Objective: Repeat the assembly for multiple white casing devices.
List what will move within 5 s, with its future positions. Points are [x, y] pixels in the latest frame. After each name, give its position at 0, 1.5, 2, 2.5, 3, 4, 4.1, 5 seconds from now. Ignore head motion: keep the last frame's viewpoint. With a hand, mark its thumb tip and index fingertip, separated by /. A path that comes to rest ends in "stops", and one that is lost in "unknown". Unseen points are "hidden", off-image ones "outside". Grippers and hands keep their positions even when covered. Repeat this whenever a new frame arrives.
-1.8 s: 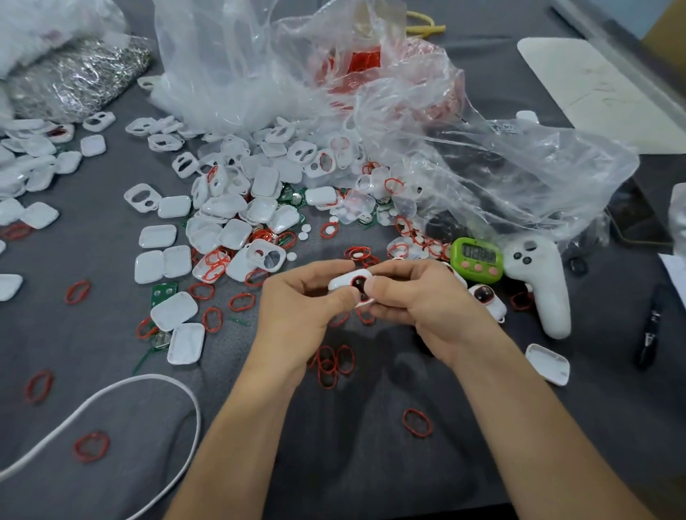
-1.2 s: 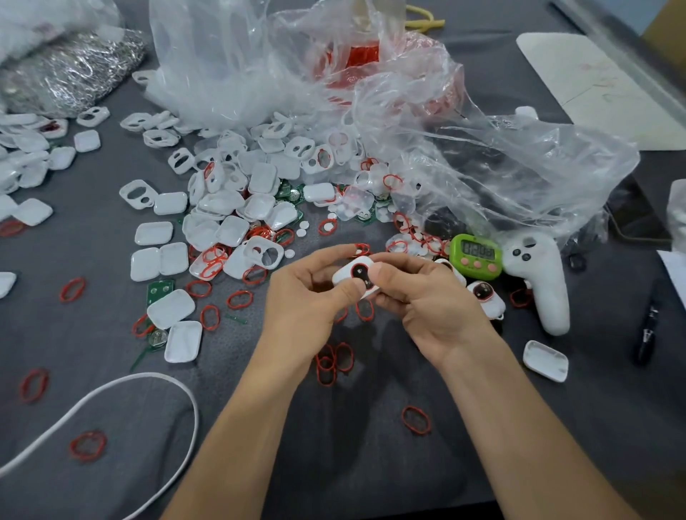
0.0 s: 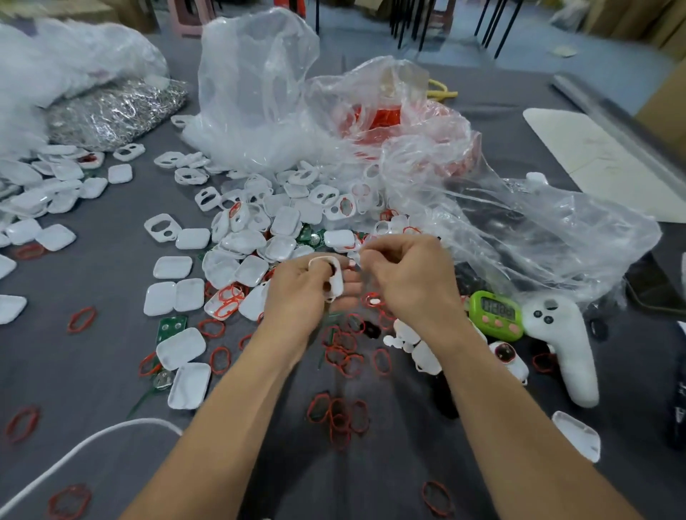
white front casing with black and red button: [329, 277] [336, 258] [343, 268] [337, 262] [340, 265] [346, 271] [346, 271] [341, 265]
left hand: [325, 275]/[350, 270] [330, 245]/[348, 241] [351, 298]/[358, 249] [360, 272]/[327, 255] [367, 276]/[354, 240] [362, 273]/[367, 251] [363, 273]/[363, 250] [366, 279]/[357, 241]
right hand: [365, 258]/[354, 262] [360, 250]/[357, 253] [365, 249]/[361, 253] [355, 253]/[350, 252] [354, 250]/[353, 259] [358, 256]/[355, 263] [359, 257]/[355, 263] [348, 250]/[356, 270]

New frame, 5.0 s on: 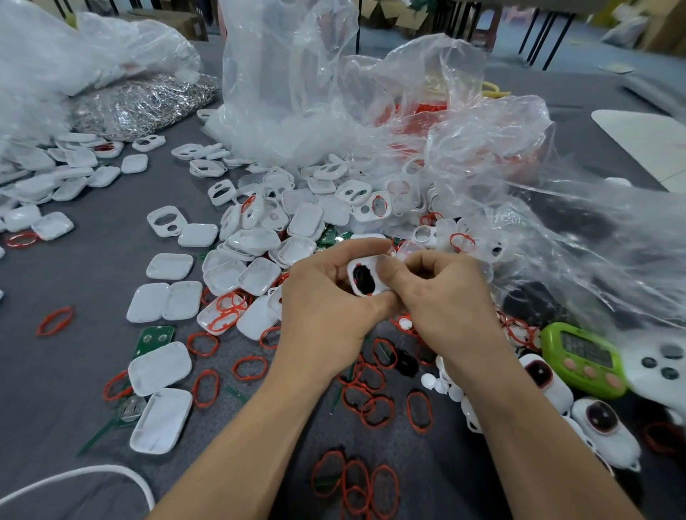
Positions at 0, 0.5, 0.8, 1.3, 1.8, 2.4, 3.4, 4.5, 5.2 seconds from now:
white front casing with black and red button: [370, 276] [376, 279] [385, 259] [391, 258] [332, 232] [368, 253] [371, 255] [379, 271] [381, 269]
small white round button: hidden hidden hidden [401, 267] [339, 241] [372, 264] [377, 265] hidden hidden
translucent silicone pad: hidden hidden hidden hidden hidden [422, 254] [408, 252] [379, 270] [380, 268]
left hand: [402, 296]/[393, 245] [404, 310]/[404, 248] [401, 289]/[404, 243] [389, 256]/[409, 232] [322, 228]/[345, 216] [367, 249]/[383, 233] [363, 255]/[387, 232] [390, 305]/[391, 248] [388, 301]/[387, 245]
right hand: [380, 256]/[388, 284] [390, 268]/[400, 288] [396, 262]/[399, 273] [401, 253]/[389, 279] [406, 253]/[402, 249] [423, 251]/[420, 234] [414, 262]/[412, 219] [382, 265]/[397, 263] [392, 256]/[389, 248]

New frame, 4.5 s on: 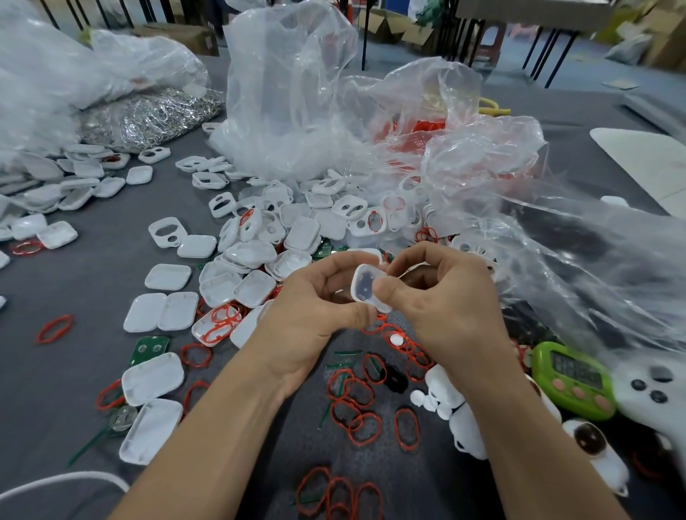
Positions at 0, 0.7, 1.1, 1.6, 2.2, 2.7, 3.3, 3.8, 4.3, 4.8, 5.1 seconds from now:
white front casing with black and red button: [370, 287] [372, 285] [373, 287] [368, 297] [371, 266] [341, 253] [341, 254] [343, 257] [356, 266] stops
translucent silicone pad: [370, 286] [371, 284] [372, 284] [367, 296] [370, 265] [340, 252] [339, 253] [343, 256] [356, 265] stops
green circuit board with coin battery: hidden hidden hidden hidden hidden [416, 293] [416, 293] [414, 284] [411, 273] [397, 289] [396, 306]
left hand: [380, 321]/[382, 265] [378, 318]/[379, 262] [383, 296]/[378, 264] [355, 288]/[372, 271] [366, 271]/[378, 239] [330, 252]/[355, 234] [330, 248]/[357, 236] [333, 249]/[362, 234] [350, 260]/[375, 241] stops
right hand: [373, 280]/[388, 279] [383, 273]/[380, 265] [377, 269]/[383, 267] [376, 290]/[373, 285] [414, 239]/[409, 276] [438, 294]/[418, 292] [455, 312]/[445, 308] [416, 275]/[408, 272] [415, 270]/[412, 263] [405, 289]/[408, 278] [398, 313]/[392, 283]

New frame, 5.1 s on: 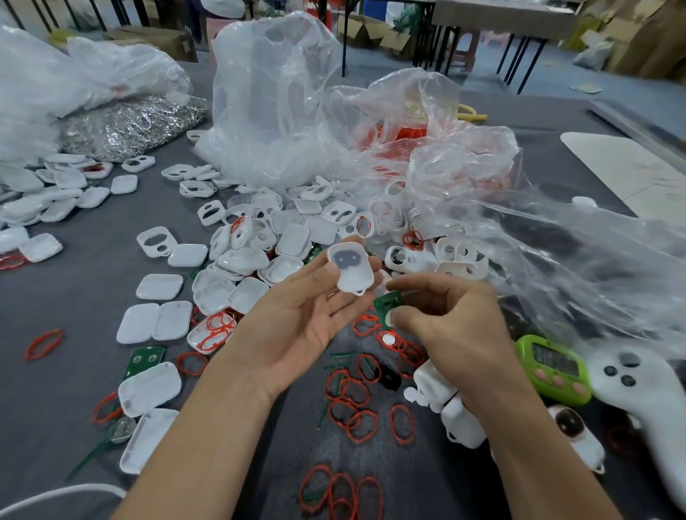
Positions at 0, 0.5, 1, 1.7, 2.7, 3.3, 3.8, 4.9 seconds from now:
white front casing with black and red button: [350, 267] [381, 297] [386, 307] [388, 313] [390, 311] [385, 305] [381, 308] [371, 307]
translucent silicone pad: [350, 266] [379, 293] [381, 295] hidden hidden hidden hidden hidden
green circuit board with coin battery: [388, 308] [405, 289] [395, 300] [389, 309] [391, 307] [387, 299] [381, 302] [372, 302]
left hand: [344, 269]/[364, 249] [376, 288]/[399, 272] [376, 288]/[405, 287] [376, 296]/[406, 294] [379, 288]/[415, 296] [381, 304]/[404, 291] [379, 312]/[405, 291] [368, 299]/[392, 290]
right hand: [390, 314]/[383, 286] [417, 278]/[418, 277] [412, 281]/[406, 278] [395, 292]/[393, 281] [401, 279]/[400, 275] [382, 304]/[393, 276] [386, 291]/[383, 281] [378, 317]/[367, 282]

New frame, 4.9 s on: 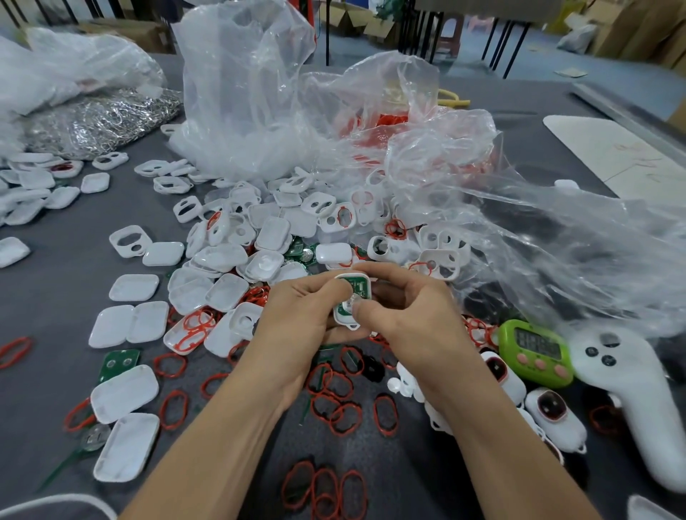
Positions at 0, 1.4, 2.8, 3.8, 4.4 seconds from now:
white front casing with black and red button: [352, 299] [326, 280] [324, 277] [332, 278] [330, 278]
green circuit board with coin battery: [353, 294] [326, 277] stops
white back cover: [333, 253] [333, 253] [360, 260] [342, 275] [391, 313]
left hand: [349, 291]/[373, 280] [325, 277]/[341, 263] [321, 276]/[335, 260] [317, 274]/[343, 259] [311, 266]/[336, 261]
right hand: [358, 308]/[347, 274] [375, 255]/[365, 237] [370, 285]/[366, 259] [341, 293]/[349, 259] [407, 270]/[417, 285]

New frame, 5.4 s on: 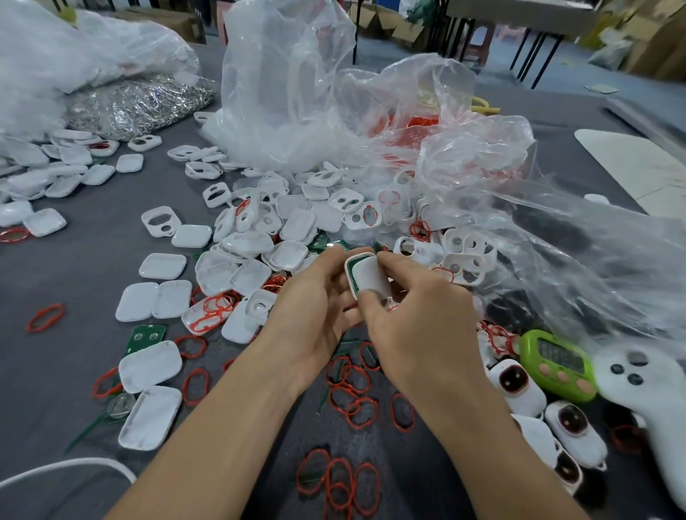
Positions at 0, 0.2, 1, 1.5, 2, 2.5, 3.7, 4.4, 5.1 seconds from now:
white front casing with black and red button: [362, 277] [367, 278] [363, 283] [366, 294] [382, 272] [378, 272] [382, 295] [370, 269] [383, 292]
white back cover: [371, 278] [371, 277] [363, 281] [366, 292] [382, 269] [378, 270] [382, 295] [370, 268] hidden
left hand: [345, 249]/[377, 254] [354, 253]/[385, 259] [366, 275]/[381, 258] [364, 280]/[378, 271] [389, 283]/[383, 320] [391, 278]/[348, 321] [381, 268]/[387, 257] [371, 268]/[363, 246] [379, 285]/[399, 261]
right hand: [365, 287]/[373, 251] [361, 282]/[371, 244] [370, 275]/[366, 271] [368, 278]/[369, 276] [389, 262]/[386, 262] [384, 271]/[380, 266] [388, 271]/[373, 267] [383, 276]/[380, 254] [386, 269]/[375, 262]

